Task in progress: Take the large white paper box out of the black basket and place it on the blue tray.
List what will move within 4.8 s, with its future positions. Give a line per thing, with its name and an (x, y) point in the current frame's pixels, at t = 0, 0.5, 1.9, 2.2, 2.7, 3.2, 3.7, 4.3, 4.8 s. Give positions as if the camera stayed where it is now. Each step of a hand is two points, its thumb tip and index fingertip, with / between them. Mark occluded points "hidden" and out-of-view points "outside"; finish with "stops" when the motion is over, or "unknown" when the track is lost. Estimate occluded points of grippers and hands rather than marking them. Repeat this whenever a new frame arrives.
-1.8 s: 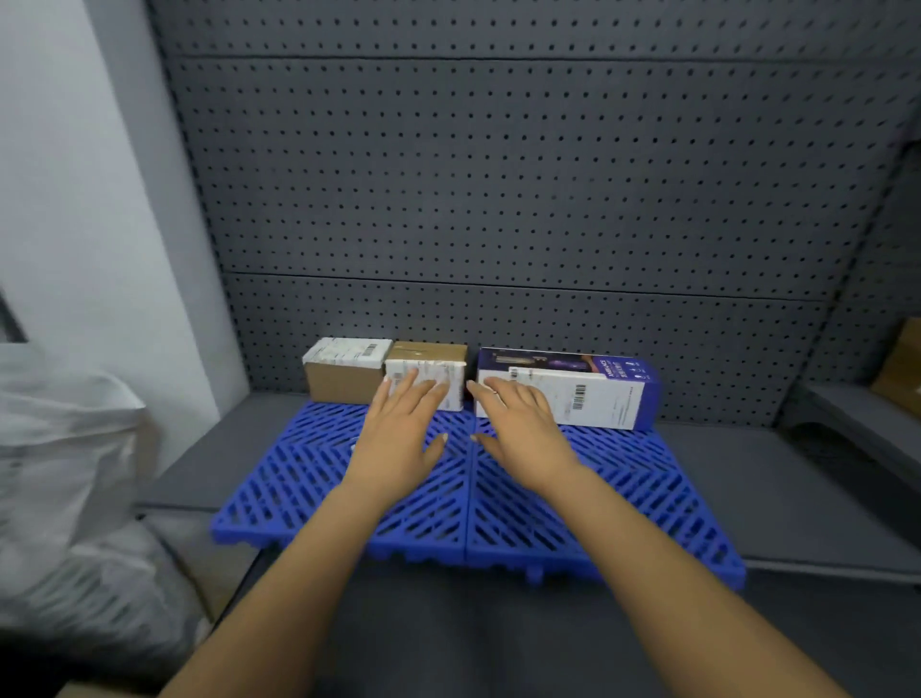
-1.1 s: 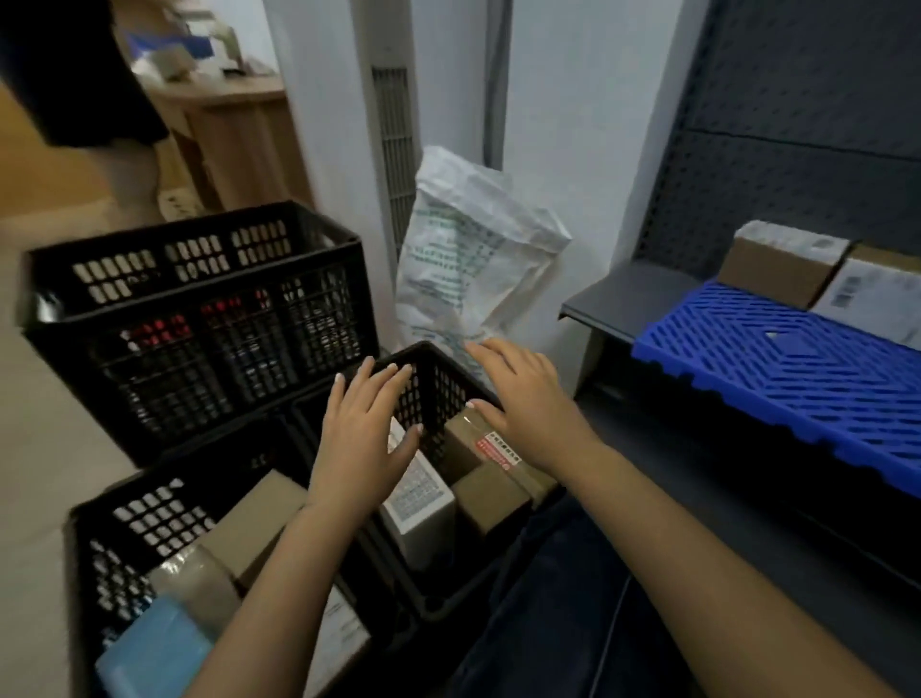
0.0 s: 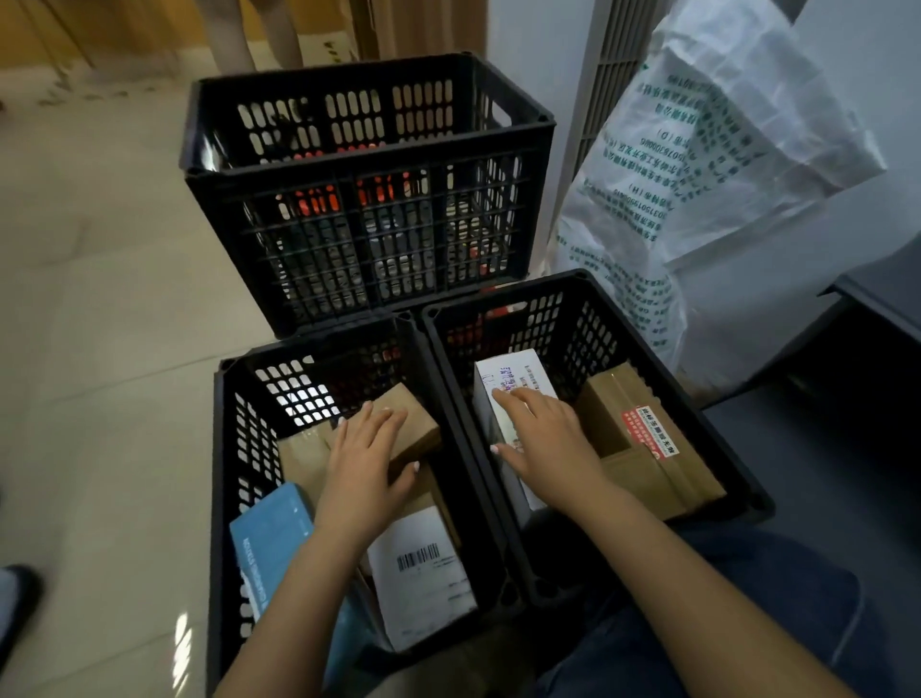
large white paper box: (515, 425) (515, 422) (720, 173) (812, 177) outside outside outside outside outside
left hand: (419, 454)/(404, 401) (492, 451)/(478, 394) (783, 285)/(896, 56) outside outside outside outside outside outside
right hand: (492, 439)/(494, 384) (506, 471)/(550, 405) outside outside outside unknown

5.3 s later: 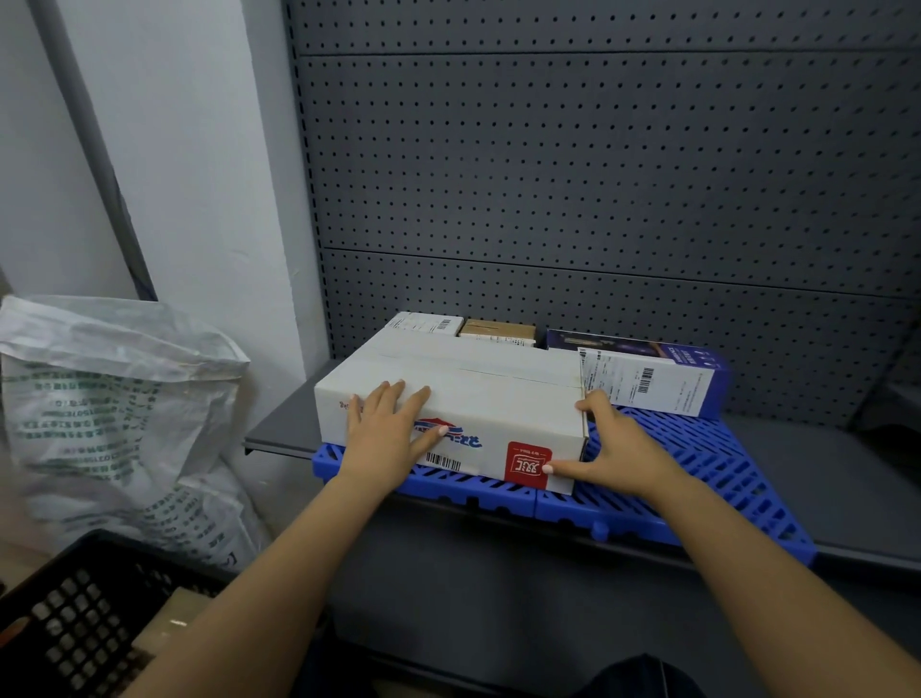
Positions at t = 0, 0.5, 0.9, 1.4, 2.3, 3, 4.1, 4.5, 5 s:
large white paper box: (458, 406) (455, 409) (455, 413) (454, 412) (532, 414) (616, 423) (627, 428) stops
left hand: (442, 422)/(424, 380) (440, 431)/(423, 386) (437, 436)/(420, 389) (438, 435)/(422, 388) (536, 447)/(518, 395) (635, 465)/(621, 408) (637, 493)/(636, 416) (639, 496)/(641, 419) (636, 508)/(645, 418)
right hand: (548, 467)/(576, 410) (550, 472)/(576, 413) (551, 478)/(578, 419) (548, 477)/(565, 409) (618, 481)/(613, 408) (725, 502)/(718, 424) (728, 528)/(732, 429) (733, 531)/(735, 433) (713, 533)/(723, 431)

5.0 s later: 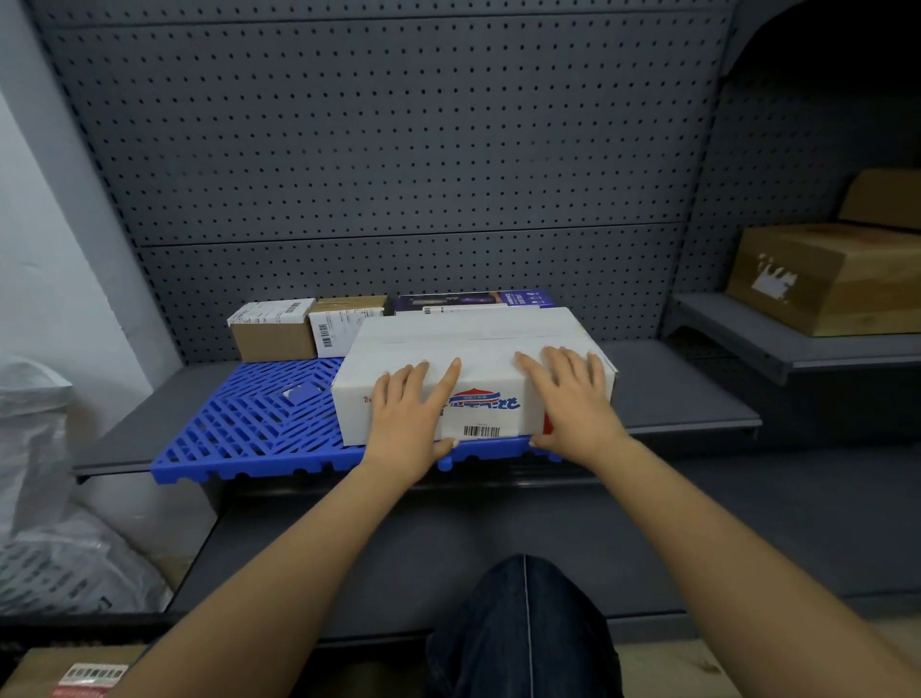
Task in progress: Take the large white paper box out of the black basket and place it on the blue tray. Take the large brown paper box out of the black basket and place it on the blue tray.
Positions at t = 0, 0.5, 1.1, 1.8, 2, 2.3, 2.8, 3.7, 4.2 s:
left hand: (462, 431)/(454, 352) (455, 431)/(454, 353) (458, 430)/(453, 353) (455, 430)/(455, 355) (457, 431)/(454, 355) (415, 430)/(399, 353) (62, 611)/outside outside outside
right hand: (529, 437)/(523, 350) (523, 433)/(518, 353) (521, 429)/(517, 352) (524, 432)/(520, 356) (522, 434)/(518, 354) (470, 427)/(466, 347) (156, 546)/(126, 455) outside outside

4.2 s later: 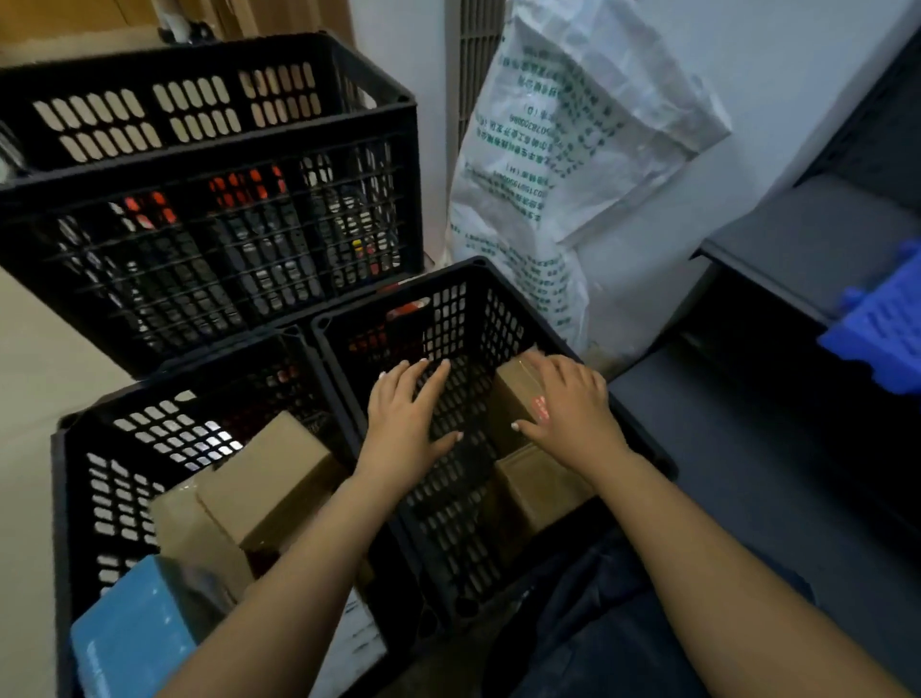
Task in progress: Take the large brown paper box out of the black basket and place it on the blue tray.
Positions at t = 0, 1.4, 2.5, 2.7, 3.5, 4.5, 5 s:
large brown box with red sticker: (530, 403) (547, 410) (504, 341) (533, 339) outside outside outside
left hand: (461, 425)/(443, 352) (519, 411)/(554, 365) (463, 372)/(471, 277) (464, 372)/(474, 260) (803, 370)/outside outside (920, 358)/outside
right hand: (512, 417)/(532, 344) (540, 426)/(566, 389) (500, 392)/(525, 299) (521, 388)/(548, 281) outside outside outside

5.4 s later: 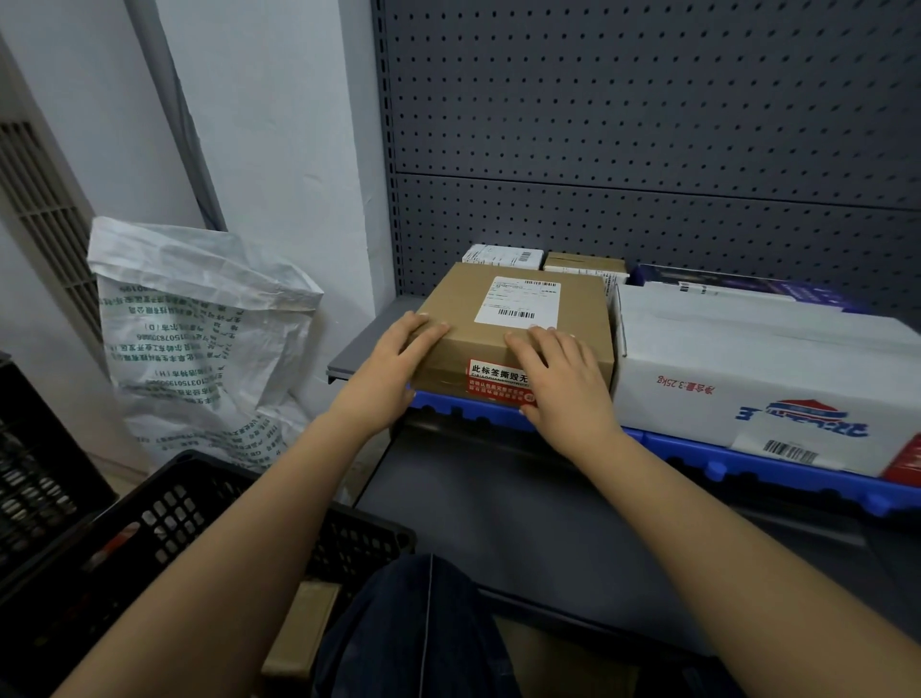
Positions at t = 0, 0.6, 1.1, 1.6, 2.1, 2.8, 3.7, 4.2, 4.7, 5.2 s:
large brown box with red sticker: (514, 330) (508, 330) (505, 330) (505, 329) (503, 329) (494, 327) stops
left hand: (417, 385)/(440, 322) (416, 391)/(437, 320) (412, 396)/(434, 323) (414, 398)/(433, 323) (422, 402)/(441, 327) (455, 408)/(465, 321) (559, 397)/(564, 330) (556, 400)/(563, 331) (558, 401)/(564, 332) (524, 407)/(524, 339)
right hand: (524, 402)/(513, 332) (523, 400)/(508, 331) (526, 403)/(510, 336) (521, 406)/(507, 337) (518, 401)/(506, 331) (572, 403)/(582, 317) (623, 412)/(647, 327) (621, 412)/(646, 329) (623, 413)/(646, 331) (582, 413)/(596, 326)

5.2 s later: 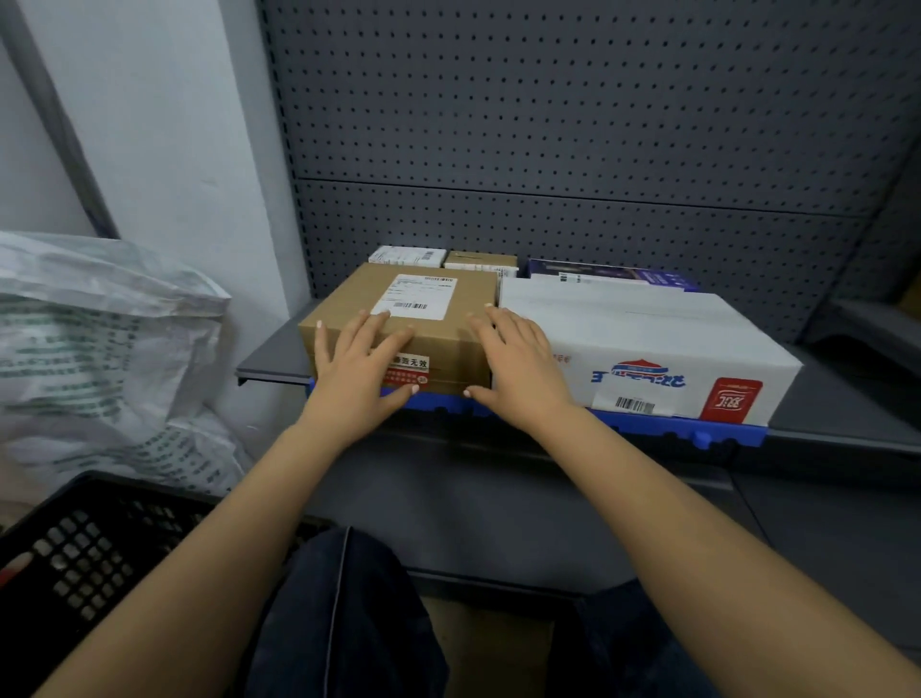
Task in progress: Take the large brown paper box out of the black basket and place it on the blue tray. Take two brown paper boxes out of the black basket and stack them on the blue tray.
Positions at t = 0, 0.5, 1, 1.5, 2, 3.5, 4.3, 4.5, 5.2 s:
small plain brown box: hidden outside outside outside outside outside (166, 592) (151, 601) (131, 639)
left hand: (414, 384)/(411, 324) (116, 521)/(92, 449) outside outside outside outside (201, 629)/(165, 570) (174, 648)/(132, 585) outside
right hand: (464, 385)/(470, 308) (184, 515)/(170, 419) outside outside outside (59, 680)/(28, 601) (205, 621)/(196, 552) (188, 633)/(175, 559) outside

